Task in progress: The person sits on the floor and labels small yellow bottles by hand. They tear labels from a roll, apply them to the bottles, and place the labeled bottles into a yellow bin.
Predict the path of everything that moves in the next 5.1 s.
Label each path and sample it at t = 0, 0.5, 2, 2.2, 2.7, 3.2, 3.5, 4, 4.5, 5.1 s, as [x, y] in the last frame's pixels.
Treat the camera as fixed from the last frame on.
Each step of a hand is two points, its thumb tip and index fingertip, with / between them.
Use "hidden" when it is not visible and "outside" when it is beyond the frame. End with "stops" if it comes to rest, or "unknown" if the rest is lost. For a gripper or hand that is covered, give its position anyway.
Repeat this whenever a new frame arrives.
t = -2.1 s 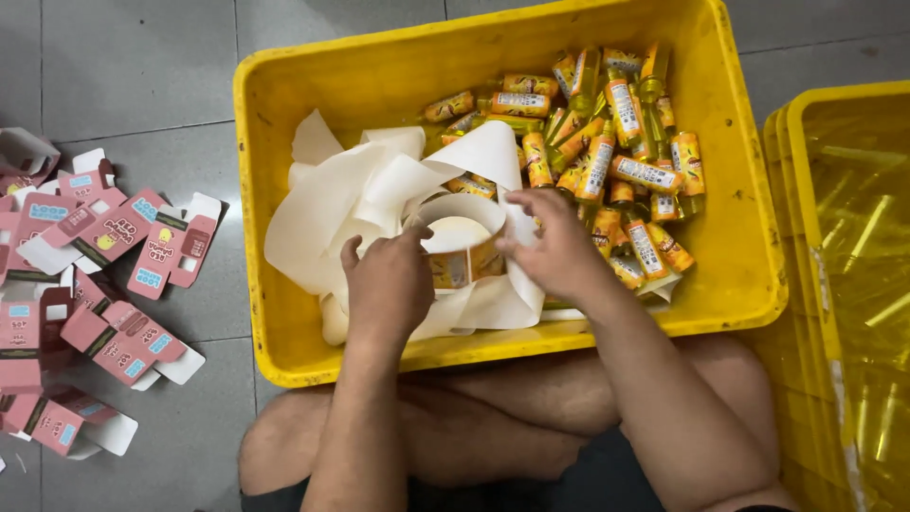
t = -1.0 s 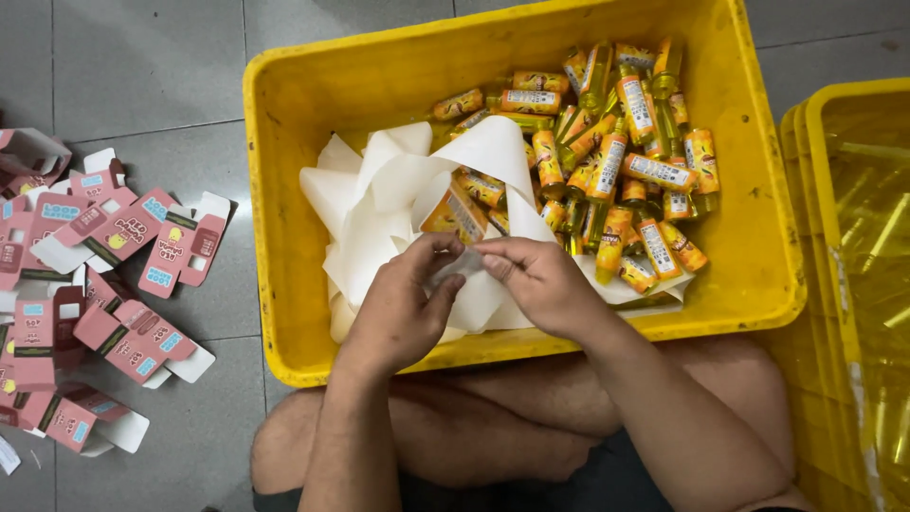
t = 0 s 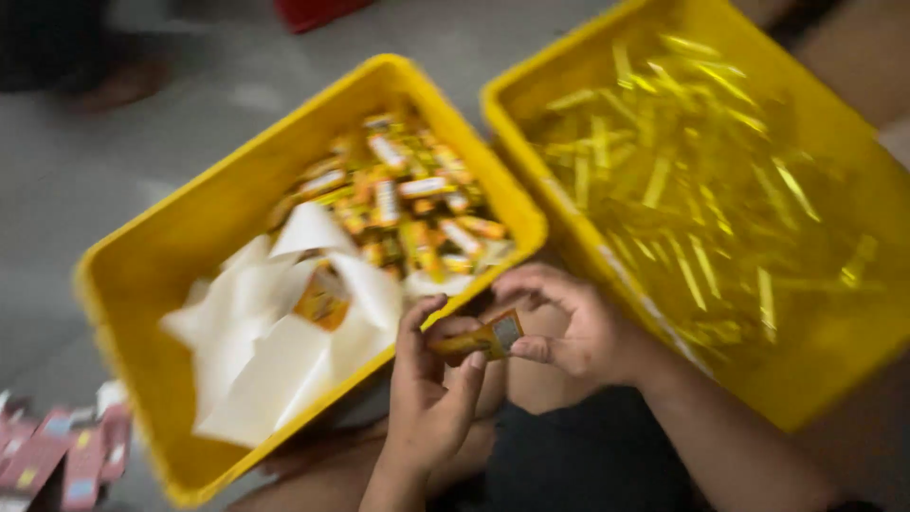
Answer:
orange bottle label: [481, 338] [809, 268] [334, 269] [330, 294] [339, 289] [341, 289] [342, 290] [341, 297] [342, 300] [331, 309]
small yellow bottle: hidden hidden [196, 359] [220, 339] [248, 316] [262, 316] [279, 313] [280, 318] [293, 316] [289, 318]
left hand: [480, 363]/[442, 298] [694, 282]/[703, 250] [215, 377]/[177, 323] [221, 359]/[179, 323] [236, 323]/[229, 289] [254, 322]/[241, 295] [271, 323]/[256, 295] [267, 324]/[252, 296] [276, 328]/[265, 297] [265, 327]/[262, 294]
right hand: [514, 349]/[500, 293] [846, 281]/[835, 286] [339, 289]/[327, 234] [322, 310]/[313, 282] [331, 291]/[328, 284] [329, 285]/[327, 279] [329, 288]/[327, 280] [327, 294]/[323, 285] [329, 293]/[329, 287] [314, 303]/[320, 299]

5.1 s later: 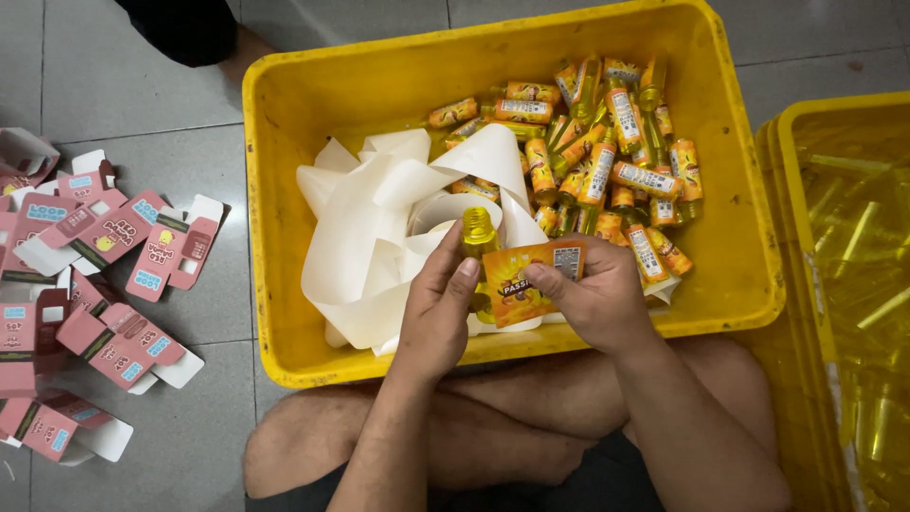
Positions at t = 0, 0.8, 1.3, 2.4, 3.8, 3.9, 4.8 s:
orange bottle label: [533, 282] [530, 283] [531, 284] [529, 282] [515, 279] [512, 282] [515, 291]
small yellow bottle: [482, 266] [484, 269] [485, 270] [490, 272] [492, 273] [499, 276] [510, 284]
left hand: [460, 266]/[459, 223] [465, 270]/[464, 224] [465, 270]/[464, 224] [468, 275]/[472, 226] [496, 294]/[494, 251] [506, 297]/[506, 260] [494, 291]/[511, 254]
right hand: [534, 274]/[538, 271] [531, 274]/[533, 273] [531, 272]/[532, 272] [526, 276]/[533, 272] [544, 250]/[543, 270] [544, 249]/[541, 267] [525, 249]/[532, 258]

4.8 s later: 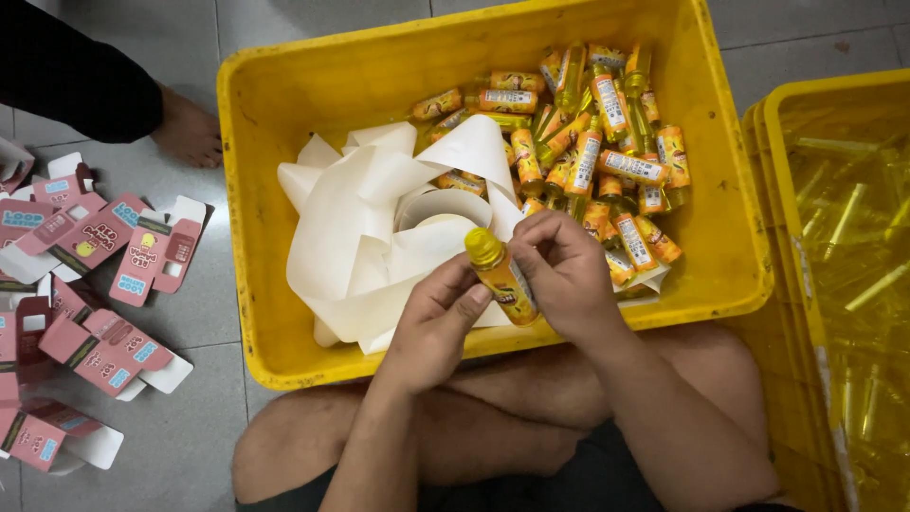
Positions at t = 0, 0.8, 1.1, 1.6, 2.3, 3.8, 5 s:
yellow plastic bin with labeled bottles: [491, 189] [491, 189] [491, 189] [491, 189] [491, 189] [490, 227] [495, 188]
orange bottle label: [508, 284] [457, 262] [556, 182] [625, 54] stops
small yellow bottle: [502, 277] [444, 260] [556, 182] [622, 53] stops
left hand: [481, 286]/[499, 247] [451, 262]/[432, 249] [456, 256]/[406, 190] [471, 257]/[463, 243] [473, 283]/[468, 266] [463, 303]/[448, 278] [434, 299]/[447, 273]
right hand: [512, 242]/[519, 251] [469, 279]/[462, 252] [573, 192]/[565, 199] [544, 203]/[557, 192] [538, 301]/[553, 292] [546, 343]/[550, 337] [488, 429]/[483, 411]

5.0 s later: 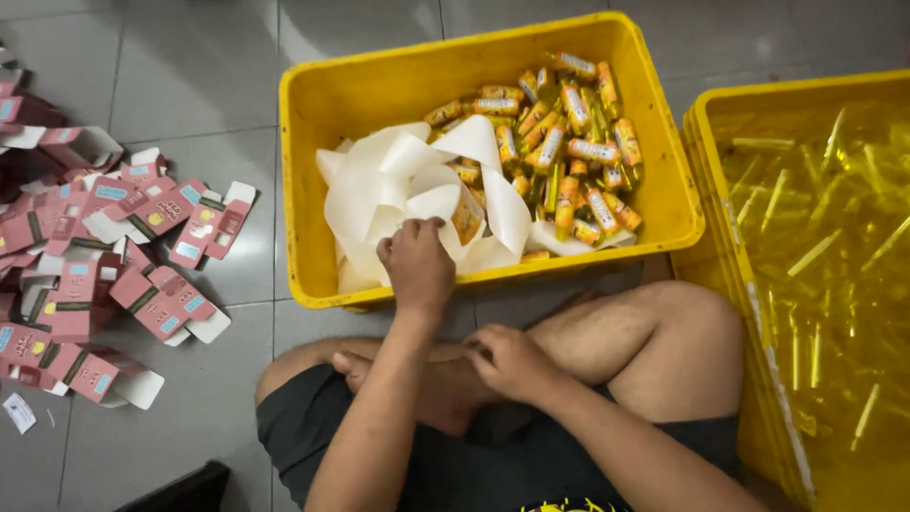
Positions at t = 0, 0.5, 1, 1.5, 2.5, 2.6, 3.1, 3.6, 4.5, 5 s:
yellow plastic bin with labeled bottles: [483, 164] [488, 165] [485, 170] [509, 172] stops
roll of orange labels: [444, 206] [444, 206] [444, 206] [455, 204] [451, 201] [453, 202] [456, 207] [459, 176] [469, 173] [502, 194]
orange bottle label: hidden hidden hidden hidden [478, 219] [479, 219] [483, 220] [476, 199] [480, 212] [482, 232]
left hand: [431, 244]/[442, 224] [436, 258]/[441, 230] [453, 265]/[448, 257] [478, 253]/[476, 236] [476, 232]/[465, 249] [478, 228]/[464, 249] [467, 251]/[465, 227] [464, 234]/[465, 228] [471, 237]/[463, 231] [480, 251]/[470, 247]
right hand: [472, 355]/[469, 345] [475, 261]/[479, 245] [481, 267]/[488, 238] [479, 257]/[470, 216] [469, 242]/[466, 208] [466, 241]/[468, 209] [483, 235]/[480, 199] [479, 228]/[487, 185] [489, 231]/[493, 195] [489, 236]/[478, 226]

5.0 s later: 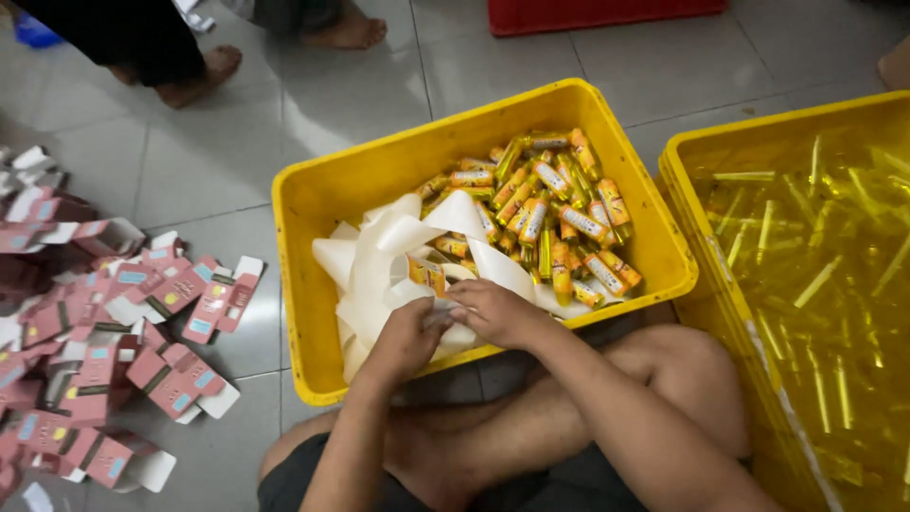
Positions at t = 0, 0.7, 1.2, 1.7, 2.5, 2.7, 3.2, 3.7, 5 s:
long white backing paper strip: [384, 277] [406, 295] [299, 224] [365, 285] [348, 304] stops
orange bottle label: [448, 307] [491, 254] [514, 248] [539, 228] [461, 325] [473, 356] [700, 292] [908, 358] [488, 322]
left hand: [448, 327]/[439, 322] [402, 318]/[398, 291] [61, 185]/[66, 165] [292, 224]/[300, 205] [460, 351]/[427, 300] [471, 375]/[458, 311] [630, 315]/[623, 274] [786, 268]/[802, 262] [427, 346]/[396, 310]
right hand: [454, 311]/[445, 301] [513, 244]/[507, 253] [537, 235]/[529, 242] [560, 217]/[546, 226] [476, 394]/[481, 325] [498, 366]/[490, 296] [724, 300]/[725, 306] outside [494, 330]/[500, 311]

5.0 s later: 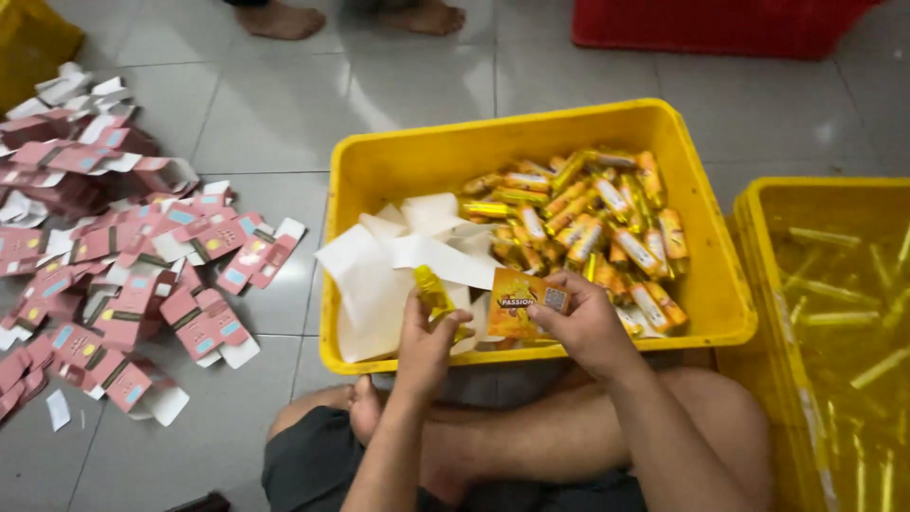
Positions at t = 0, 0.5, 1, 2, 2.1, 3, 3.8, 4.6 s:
orange bottle label: [526, 306] [500, 293] [507, 303] [509, 280] [511, 275] [499, 283] [494, 287] [491, 289]
small yellow bottle: [439, 303] [446, 286] [451, 304] [466, 272] [467, 269] [464, 267] [466, 274] [468, 282]
left hand: [460, 321]/[433, 281] [441, 299]/[441, 272] [460, 306]/[457, 288] [454, 285]/[454, 262] [456, 282]/[455, 258] [454, 276]/[459, 255] [455, 283]/[461, 259] [455, 287]/[468, 263]
right hand: [532, 315]/[540, 297] [504, 291]/[513, 284] [505, 294]/[513, 292] [495, 273]/[513, 280] [504, 270]/[518, 277] [498, 276]/[500, 277] stops

